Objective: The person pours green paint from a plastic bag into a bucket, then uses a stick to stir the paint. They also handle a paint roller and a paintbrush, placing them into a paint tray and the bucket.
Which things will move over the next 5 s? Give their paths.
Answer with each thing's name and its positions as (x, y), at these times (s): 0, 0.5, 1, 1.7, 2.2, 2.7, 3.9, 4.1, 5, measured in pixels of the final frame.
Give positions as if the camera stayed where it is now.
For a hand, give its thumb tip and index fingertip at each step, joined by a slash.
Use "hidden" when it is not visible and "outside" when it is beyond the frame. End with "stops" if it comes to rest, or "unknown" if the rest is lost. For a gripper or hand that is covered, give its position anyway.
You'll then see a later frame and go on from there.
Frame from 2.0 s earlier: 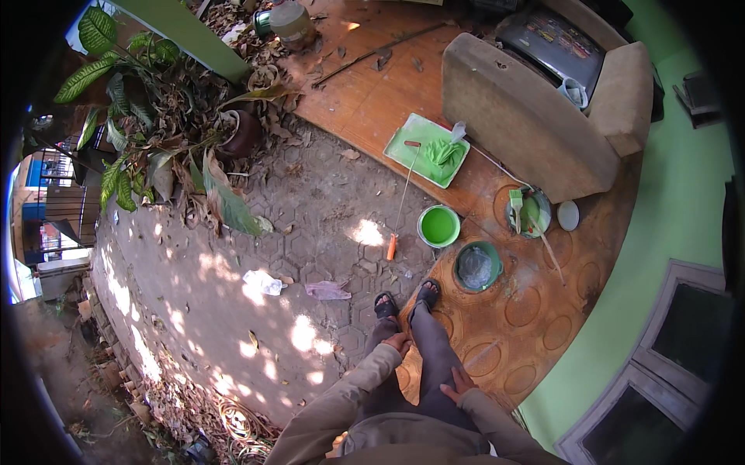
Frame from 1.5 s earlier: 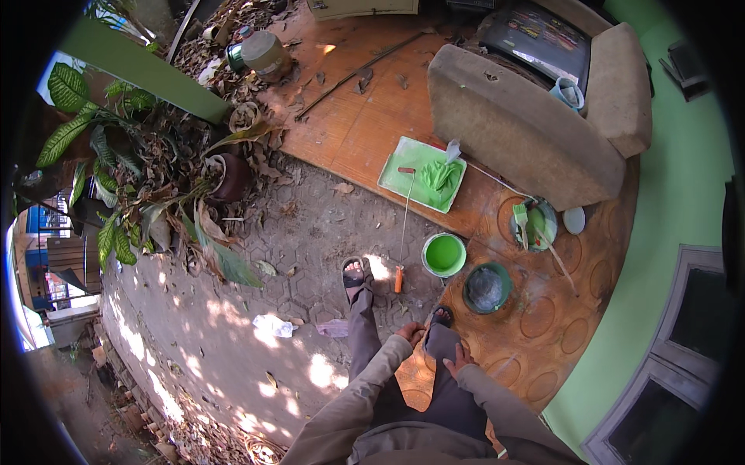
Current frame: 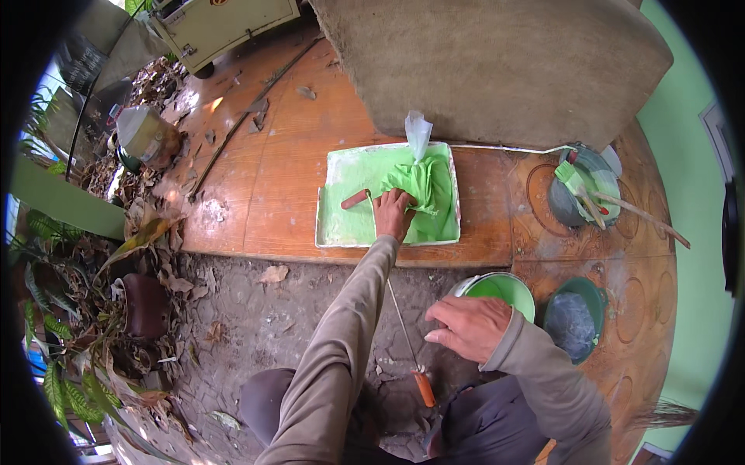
plastic bag of green paint: (417, 189) (424, 198) (437, 196) (488, 265) outside (579, 448) (552, 386) (554, 380) (546, 376)
left hand: (414, 212)/(413, 201) (411, 162)/(399, 161) (428, 143)/(419, 143) (488, 116)/(472, 112) (647, 419)/(653, 417) (633, 362)/(631, 359) (530, 318)/(546, 318) (526, 320)/(547, 319) (498, 343)/(545, 325)
right hand: (432, 337)/(437, 318) (433, 354)/(438, 335) (441, 332)/(451, 316) (544, 270)/(546, 216) (565, 359)/(540, 317) (561, 395)/(547, 364) (596, 370)/(591, 350) (600, 360)/(596, 344) (604, 346)/(602, 329)

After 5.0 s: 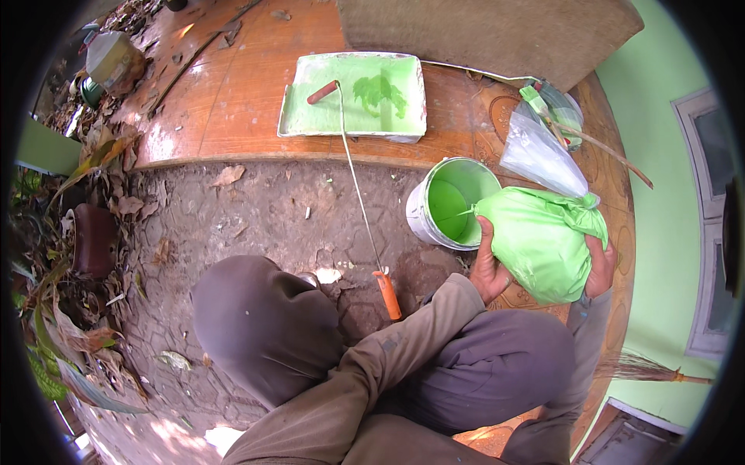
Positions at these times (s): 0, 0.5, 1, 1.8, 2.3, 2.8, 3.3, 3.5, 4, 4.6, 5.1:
left hand: (479, 218)/(522, 213) (489, 210)/(530, 210) (490, 200)/(527, 204) (496, 205)/(530, 208) (501, 211)/(529, 211) (488, 205)/(527, 206) (483, 190)/(530, 192) (491, 189)/(526, 192) (497, 204)/(526, 205) (497, 214)/(523, 211) (486, 199)/(525, 196)
right hand: (588, 232)/(582, 217) (583, 248)/(577, 232) (569, 251)/(563, 236) (564, 249)/(556, 237) (560, 252)/(555, 241) (565, 248)/(560, 235) (564, 249)/(558, 235) (561, 245)/(554, 232) (566, 241)/(557, 228) (561, 231)/(552, 224) (564, 226)/(556, 216)

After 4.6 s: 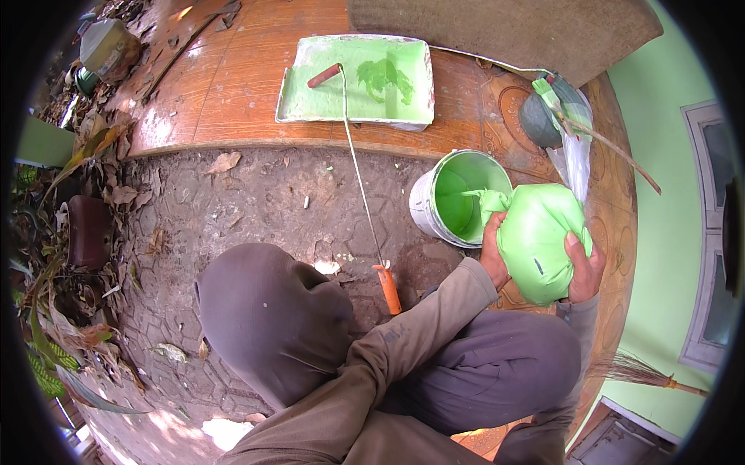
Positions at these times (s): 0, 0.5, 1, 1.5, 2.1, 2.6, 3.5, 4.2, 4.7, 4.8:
left hand: (505, 211)/(532, 210) (495, 195)/(535, 195) (490, 194)/(531, 196) (502, 203)/(530, 199) (490, 195)/(535, 198) (494, 192)/(534, 195) (489, 185)/(544, 189) (506, 194)/(532, 195) (509, 207)/(535, 204) (509, 206)/(537, 204)
right hand: (572, 236)/(562, 226) (575, 230)/(566, 219) (575, 232)/(566, 219) (576, 229)/(567, 218) (584, 236)/(577, 223) (584, 239)/(577, 220) (590, 241)/(583, 225) (583, 243)/(576, 228) stops

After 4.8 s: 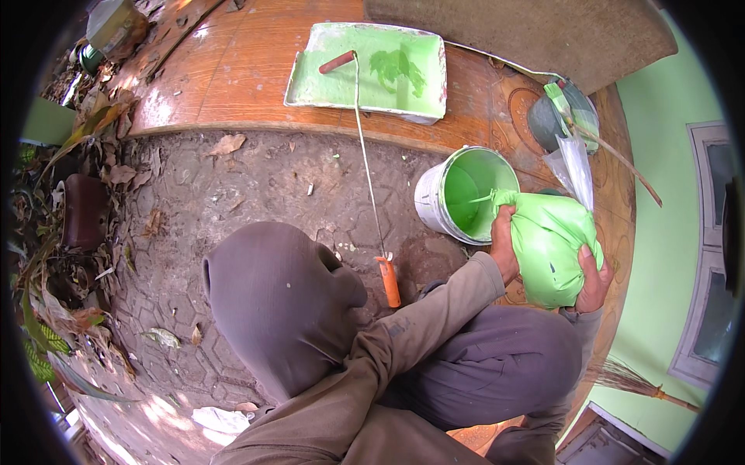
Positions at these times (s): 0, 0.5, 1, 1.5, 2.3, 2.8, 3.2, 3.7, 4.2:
left hand: (515, 206)/(541, 205) (502, 181)/(551, 192) (513, 185)/(551, 195) (514, 198)/(535, 203) (523, 199)/(519, 200) (529, 199)/(519, 199) (534, 197)/(524, 197) (541, 197)/(527, 190) (542, 206)/(531, 196)
right hand: (586, 248)/(579, 232) (589, 250)/(584, 232) (591, 249)/(584, 232) (584, 251)/(579, 235) (570, 263)/(565, 247) (564, 262)/(558, 252) (559, 259)/(552, 249) (558, 254)/(549, 242) (555, 255)/(543, 241)

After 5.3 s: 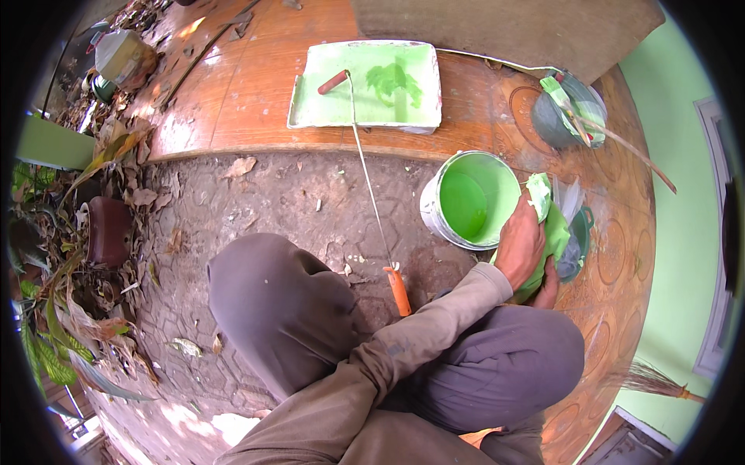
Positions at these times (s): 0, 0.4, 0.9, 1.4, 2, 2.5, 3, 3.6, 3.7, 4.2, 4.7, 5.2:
plastic bag of green paint: (551, 235) (544, 225) (586, 242) (554, 235) (551, 237) (548, 234) (553, 231) (567, 235) (568, 237) (573, 238) (565, 231) (562, 238)
left hand: (536, 221)/(538, 198) (578, 229)/(585, 213) (616, 227)/(627, 223) (553, 229)/(567, 228) (547, 235)/(557, 230) (547, 223)/(552, 216) (550, 224)/(553, 214) (565, 237)/(566, 227) (565, 233)/(566, 225) (571, 216)/(574, 212) (556, 214)/(559, 210) (561, 219)/(563, 214)
right hand: (553, 259)/(539, 246) (556, 275)/(544, 253) (577, 236)/(574, 225) (558, 253)/(568, 234) (561, 243)/(562, 237) (557, 233)/(556, 227) (565, 230)/(566, 228) (588, 227)/(588, 225) (590, 224)/(591, 223) (598, 232)/(599, 231) (582, 229)/(584, 226) (574, 233)/(577, 232)

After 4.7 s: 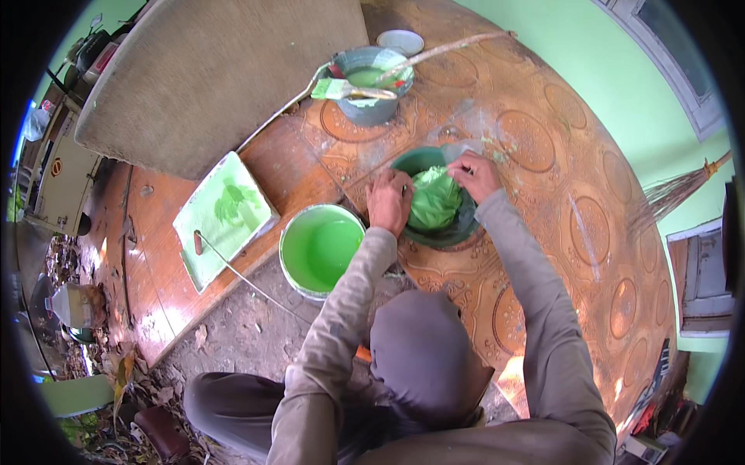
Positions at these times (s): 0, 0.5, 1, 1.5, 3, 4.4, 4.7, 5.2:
wide paintbrush with wooden handle: (347, 91) (347, 91) (347, 91) (347, 91) (347, 91) (225, 188) (201, 216) (194, 210)
left hand: (412, 193)/(411, 187) (417, 194)/(416, 189) (416, 199)/(413, 195) (417, 213)/(416, 207) (345, 209)/(339, 199) (228, 207)/(249, 195) (205, 218)/(222, 210) (199, 216)/(218, 211)
right hand: (453, 176)/(453, 172) (449, 187)/(451, 183) (445, 192)/(448, 189) (445, 205)/(442, 197) (396, 168)/(392, 166) (260, 208)/(259, 184) (249, 186)/(255, 180) (405, 94)/(411, 102)

